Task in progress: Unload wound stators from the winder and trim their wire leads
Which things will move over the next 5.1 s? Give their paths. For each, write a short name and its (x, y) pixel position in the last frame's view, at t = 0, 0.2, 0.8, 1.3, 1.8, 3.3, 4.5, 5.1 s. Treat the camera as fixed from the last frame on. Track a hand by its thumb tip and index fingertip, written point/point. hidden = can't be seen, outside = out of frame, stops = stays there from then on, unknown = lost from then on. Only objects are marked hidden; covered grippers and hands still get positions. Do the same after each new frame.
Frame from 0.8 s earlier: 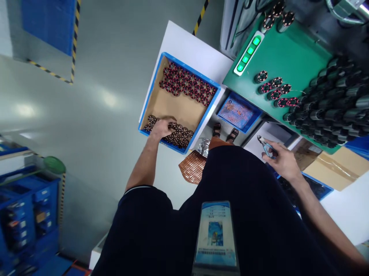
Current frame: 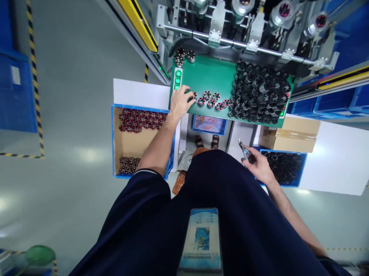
blue-handled wire cutters: (246, 152) (250, 153) (271, 165) (277, 174) (231, 146) (251, 151) (226, 143) hidden
copper-wound stator: (193, 96) (193, 96) (247, 169) (255, 180) (208, 150) (235, 141) (136, 157) hidden
left hand: (199, 99)/(194, 99) (202, 98)/(196, 101) (271, 172)/(254, 174) (274, 178)/(261, 186) (218, 148)/(212, 151) (242, 137)/(232, 143) (144, 155)/(141, 152) (209, 108)/(202, 103)
right hand: (242, 160)/(240, 147) (246, 161)/(243, 147) (265, 174)/(255, 154) (271, 180)/(258, 164) (233, 153)/(225, 145) (243, 153)/(238, 139) (225, 149)/(221, 141) unknown

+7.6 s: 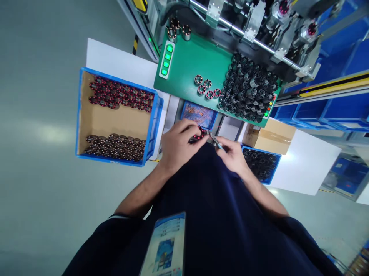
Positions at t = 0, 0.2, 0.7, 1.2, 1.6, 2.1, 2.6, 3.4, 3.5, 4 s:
blue-handled wire cutters: (217, 143) (210, 136) (236, 145) (240, 145) (235, 144) (231, 141) (207, 129) (215, 130) (215, 129) (228, 138)
red-wound stator: (198, 136) (187, 129) (219, 119) (227, 122) (220, 122) (212, 119) (176, 117) (125, 110) hidden hidden
left hand: (205, 133)/(200, 137) (198, 130)/(192, 131) (229, 117)/(220, 121) (242, 124)/(228, 126) (231, 125)/(220, 127) (225, 123)/(215, 126) (177, 109)/(177, 117) unknown
right hand: (216, 150)/(206, 141) (209, 140)/(203, 134) (224, 140)/(225, 123) (228, 139)/(230, 122) (223, 139)/(225, 122) (220, 137)/(228, 116) (201, 134)/(200, 126) (210, 135)/(211, 126) (210, 135)/(211, 127) (223, 144)/(223, 135)

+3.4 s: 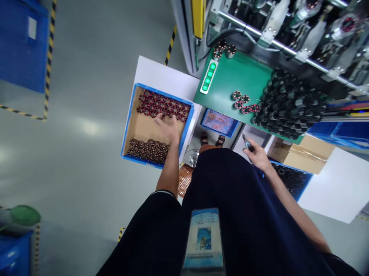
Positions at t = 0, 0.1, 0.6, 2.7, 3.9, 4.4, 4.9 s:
blue-handled wire cutters: (248, 144) (249, 144) (263, 155) (246, 145) (299, 174) (254, 150) (250, 150)
red-wound stator: (238, 105) (238, 105) (239, 105) (226, 142) (288, 153) (172, 125) hidden
right hand: (243, 149)/(243, 139) (243, 149)/(243, 140) (258, 160)/(256, 150) (245, 149)/(238, 142) (280, 166)/(290, 148) (250, 154)/(247, 144) (244, 154)/(243, 143)

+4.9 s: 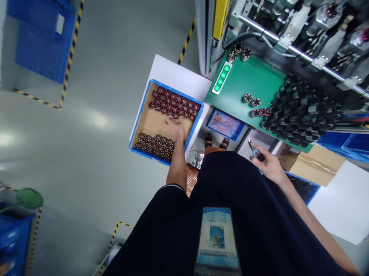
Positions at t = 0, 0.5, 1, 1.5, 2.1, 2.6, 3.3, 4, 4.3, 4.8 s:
blue-handled wire cutters: (256, 153) (264, 161) (282, 168) (311, 194) (314, 199) (273, 164) (319, 191) (282, 169) (274, 168) (285, 170)
copper-wound stator: (247, 98) (246, 99) (265, 120) (312, 187) (308, 191) (268, 157) (334, 176) (280, 156) (271, 154) (278, 153)
left hand: (180, 118)/(175, 115) (243, 108)/(248, 101) (269, 127)/(265, 127) (327, 203)/(316, 199) (322, 197)/(307, 199) (273, 161)/(260, 157) (352, 186)/(316, 172) (292, 157)/(272, 155) (279, 153)/(261, 154) (288, 155)/(268, 153)
right hand: (251, 157)/(249, 146) (260, 169)/(257, 155) (278, 176)/(273, 160) (300, 199)/(299, 175) (301, 202)/(301, 181) (267, 171)/(268, 151) (294, 179)/(319, 167) (272, 167)/(274, 151) (265, 167)/(269, 149) (269, 167)/(277, 147)

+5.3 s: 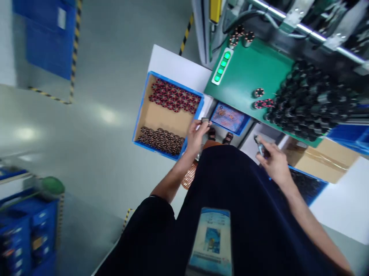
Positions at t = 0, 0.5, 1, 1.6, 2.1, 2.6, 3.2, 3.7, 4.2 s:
blue-handled wire cutters: (261, 147) (256, 146) (253, 143) (288, 164) (302, 164) (334, 176) (318, 178) (302, 178) hidden
copper-wound stator: (205, 123) (149, 129) hidden hidden hidden hidden hidden hidden hidden
copper-wound stator: (259, 93) (259, 93) (259, 93) (256, 92) (277, 106) (325, 166) (309, 171) (290, 172) (237, 140)
left hand: (206, 120)/(200, 124) (154, 130)/(153, 127) (185, 114)/(186, 105) (256, 99)/(257, 93) (280, 111)/(274, 112) (341, 168)/(327, 173) (322, 171)/(316, 178) (302, 173)/(294, 179) (247, 142)/(239, 142)
right hand: (256, 153)/(254, 138) (253, 150)/(251, 138) (250, 151)/(249, 140) (282, 169)/(278, 159) (294, 171)/(292, 150) (313, 182)/(332, 156) (305, 186)/(315, 162) (293, 185)/(289, 164) unknown

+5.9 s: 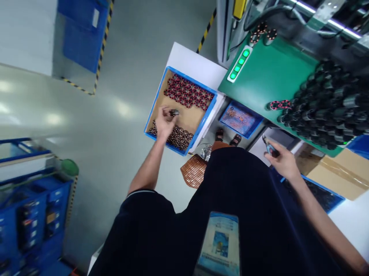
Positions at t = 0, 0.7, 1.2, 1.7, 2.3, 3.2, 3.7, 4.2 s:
blue-handled wire cutters: (270, 148) (254, 142) (266, 154) (301, 174) (357, 195) (270, 154) (309, 171) (334, 185)
copper-wound stator: (174, 113) (159, 120) hidden hidden hidden hidden hidden hidden
red-wound stator: (273, 105) (273, 105) (273, 105) (277, 109) (354, 178) (251, 145) (300, 142) (349, 155)
left hand: (180, 115)/(172, 110) (162, 125)/(162, 120) (251, 114)/(257, 103) (282, 114)/(278, 115) outside/(358, 190) (262, 149)/(251, 148) (317, 144)/(297, 139) outside/(333, 152)
right hand: (265, 153)/(264, 141) (250, 147)/(249, 139) (265, 152)/(259, 148) (291, 183)/(293, 162) (331, 199)/(357, 171) (270, 161)/(261, 145) (295, 164)/(318, 143) (307, 168)/(332, 146)

